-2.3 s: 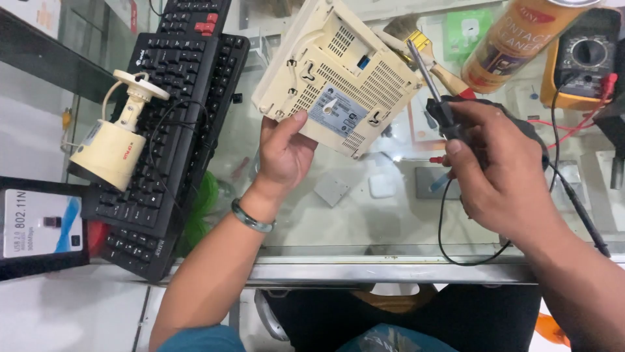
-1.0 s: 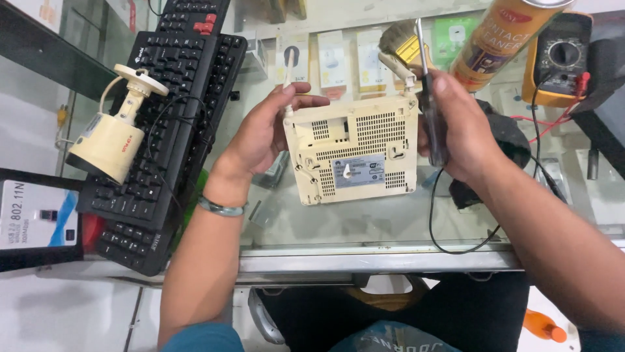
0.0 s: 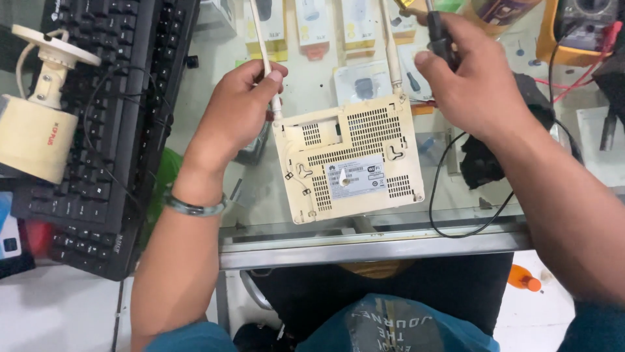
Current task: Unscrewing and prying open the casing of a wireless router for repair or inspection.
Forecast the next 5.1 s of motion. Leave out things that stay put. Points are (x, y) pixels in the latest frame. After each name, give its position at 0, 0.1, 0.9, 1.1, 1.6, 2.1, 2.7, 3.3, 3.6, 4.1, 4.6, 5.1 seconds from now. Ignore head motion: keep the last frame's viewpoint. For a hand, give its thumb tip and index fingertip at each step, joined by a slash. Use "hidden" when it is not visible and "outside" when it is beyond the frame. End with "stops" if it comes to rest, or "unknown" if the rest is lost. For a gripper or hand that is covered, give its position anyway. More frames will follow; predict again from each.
cream wireless router with two antennas: (349, 158) (349, 161) (354, 166) (354, 166) (354, 166) (354, 166) (354, 166) (348, 159) (350, 144) (337, 119) (335, 123) (316, 128)
large screwdriver with clear handle and black collar: (439, 39) (441, 43) (398, 125) (459, 90) (433, 83) (374, 134) (378, 128) (401, 135) (408, 135) (429, 192) (559, 111) (487, 44)
left hand: (275, 73)/(277, 84) (276, 77)/(252, 103) (184, 52)/(223, 46) (324, 108)/(338, 67) (338, 124)/(343, 98) (355, 145)/(351, 135) (371, 154)/(362, 120) (328, 131)/(278, 135) (318, 108)/(283, 107) (302, 83)/(277, 84) (289, 72)/(262, 74) (272, 76)/(248, 86)
right hand: (424, 52)/(419, 23) (436, 66)/(432, 16) (375, 141)/(383, 110) (439, 105)/(450, 65) (452, 93)/(476, 61) (405, 140)/(400, 128) (429, 148)/(445, 60) (425, 139)/(420, 126) (440, 140)/(437, 115) (461, 228)/(432, 186) (624, 73)/(596, 41) (483, 61)/(472, 7)

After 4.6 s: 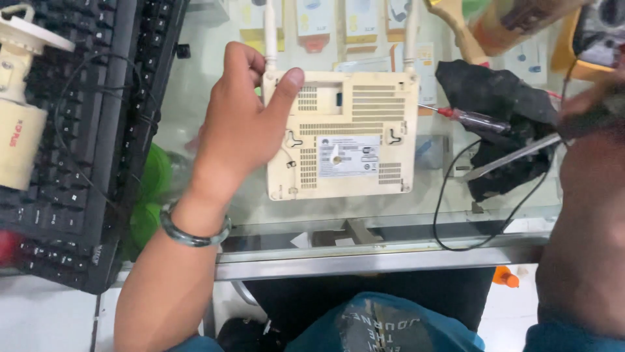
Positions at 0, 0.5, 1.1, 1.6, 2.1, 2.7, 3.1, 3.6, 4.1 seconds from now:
cream wireless router with two antennas: (342, 135) (318, 136) (328, 152) (338, 152) (338, 152) (338, 152) (338, 152) (329, 155) (335, 154)
large screwdriver with clear handle and black collar: (571, 129) (502, 57) (493, 94) stops
small screwdriver with clear handle and red collar: (461, 116) (461, 116) (461, 116) (402, 145) (328, 101) (371, 148) (383, 156) (400, 116) (424, 96)
left hand: (293, 76)/(261, 77) (271, 78)/(244, 87) (287, 94)/(248, 68) (378, 142)/(389, 140) (351, 127)/(331, 45) (384, 165)/(381, 141) (376, 151)/(380, 138) (339, 127)/(272, 67) (306, 90)/(273, 80)
right hand: outside/(612, 57) (499, 73)/(493, 15) (455, 130)/(463, 115) (414, 148)/(415, 143) (452, 135)/(455, 118) (389, 172)/(402, 150) (388, 176)/(399, 157) (407, 131)/(413, 121) (429, 121)/(428, 110)

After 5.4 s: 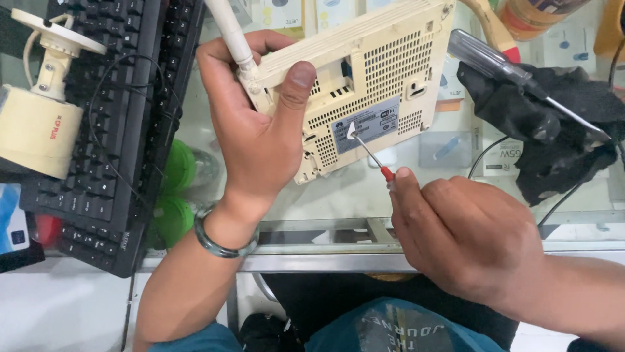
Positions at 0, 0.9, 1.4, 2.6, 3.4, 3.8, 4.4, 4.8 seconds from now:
cream wireless router with two antennas: (356, 90) (365, 86) (369, 70) (380, 85) (390, 73) stops
small screwdriver with clear handle and red collar: (390, 177) (392, 170) (406, 132) (404, 164) (401, 161) (410, 158) stops
left hand: (302, 70)/(264, 49) (319, 85)/(284, 51) (357, 108)/(364, 71) (355, 103)/(356, 58) (358, 102)/(358, 52) stops
right hand: (400, 194)/(402, 176) (401, 185)/(403, 169) (421, 137)/(422, 143) (406, 174)/(415, 164) (397, 183)/(412, 162) (420, 165)/(426, 158) (408, 165)/(433, 188) (408, 163)/(435, 194)

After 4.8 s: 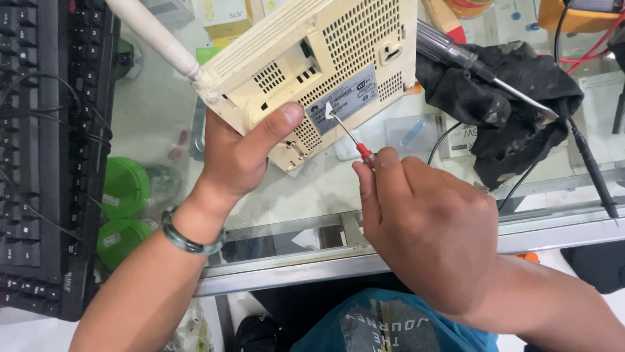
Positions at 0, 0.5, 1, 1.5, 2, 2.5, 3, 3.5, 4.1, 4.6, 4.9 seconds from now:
cream wireless router with two antennas: (317, 73) (315, 74) (318, 74) (333, 84) (318, 93) (301, 71) (291, 56) (286, 47) (264, 29) (278, 39) (293, 56)
large screwdriver with clear handle and black collar: (480, 70) (480, 70) (480, 70) (480, 70) (480, 70) (480, 70) (480, 70) (480, 56) (542, 13) (583, 25) (622, 48)
small screwdriver with clear handle and red collar: (364, 153) (371, 146) (360, 140) (374, 143) (384, 187) (434, 97) (455, 116) stops
left hand: (295, 104)/(290, 49) (297, 108)/(290, 56) (298, 108)/(292, 64) (319, 120)/(304, 72) (299, 107)/(295, 65) (272, 87)/(264, 31) (252, 70)/(261, 14) (239, 63)/(251, 7) (219, 52)/(228, 3) (238, 59)/(246, 12) (259, 63)/(263, 17)
right hand: (361, 162)/(392, 192) (403, 151)/(377, 143) (396, 153)/(393, 188) (379, 139)/(384, 181) (394, 190)/(375, 215) (448, 122)/(454, 121) outside (510, 95)/(520, 61) outside outside outside

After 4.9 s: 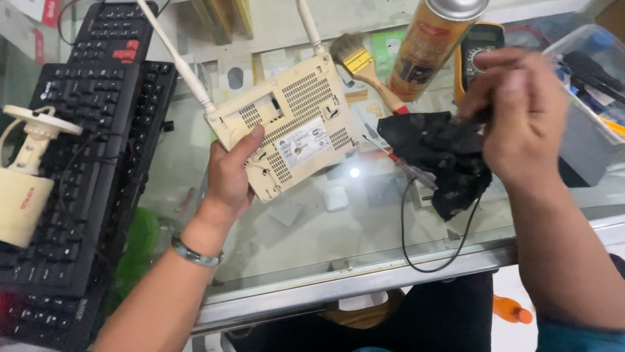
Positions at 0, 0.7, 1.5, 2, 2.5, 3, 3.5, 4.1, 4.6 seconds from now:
cream wireless router with two antennas: (283, 125) (295, 173) (293, 174) (303, 167) (289, 156) stops
large screwdriver with clear handle and black collar: (474, 119) (391, 128) (407, 139) (425, 138) stops
black-handled screwdriver: hidden outside outside (534, 114) (435, 158) (331, 203) (314, 206) (298, 204) (310, 205)
left hand: (261, 128)/(265, 103) (271, 148)/(261, 170) (277, 169)/(231, 146) (280, 149)/(250, 128) (254, 136)/(226, 114) (255, 134)/(230, 120) (258, 137)/(229, 123) stops
right hand: (514, 74)/(481, 64) (390, 135)/(387, 123) (399, 146)/(412, 124) (571, 73)/(598, 62) (554, 86)/(561, 72) (372, 236)/(371, 217) (351, 229)/(345, 218) (336, 235)/(329, 215) (345, 222)/(326, 212)

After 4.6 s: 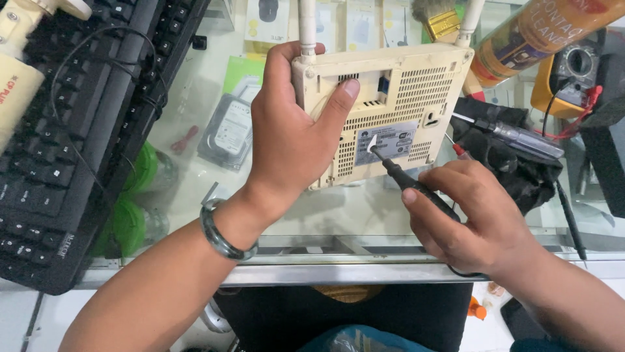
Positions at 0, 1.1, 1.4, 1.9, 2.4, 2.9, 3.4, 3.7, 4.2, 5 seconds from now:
cream wireless router with two antennas: (381, 115) (396, 100) (392, 96) (390, 100) (391, 104) (390, 101) (390, 102) (385, 101) (385, 97) (392, 103)
black-handled screwdriver: (410, 184) (431, 163) (420, 166) (424, 171) (426, 169) (436, 170) (444, 190) (433, 182) (468, 200) (448, 184)
left hand: (350, 86)/(316, 56) (371, 150)/(383, 107) (368, 149)/(373, 99) (366, 156)/(379, 104) (361, 160)/(379, 106) (362, 161)/(379, 112) (352, 158)/(373, 106) (357, 147)/(371, 90) (353, 145)/(368, 93) (357, 150)/(370, 100)
right hand: (418, 208)/(410, 194) (478, 190)/(456, 197) (450, 171)/(439, 166) (445, 164)/(444, 170) (425, 169)/(439, 171) (421, 160)/(418, 167) (415, 180)/(417, 176) (414, 189)/(422, 209) (431, 205)/(459, 194) (418, 187)/(433, 174)

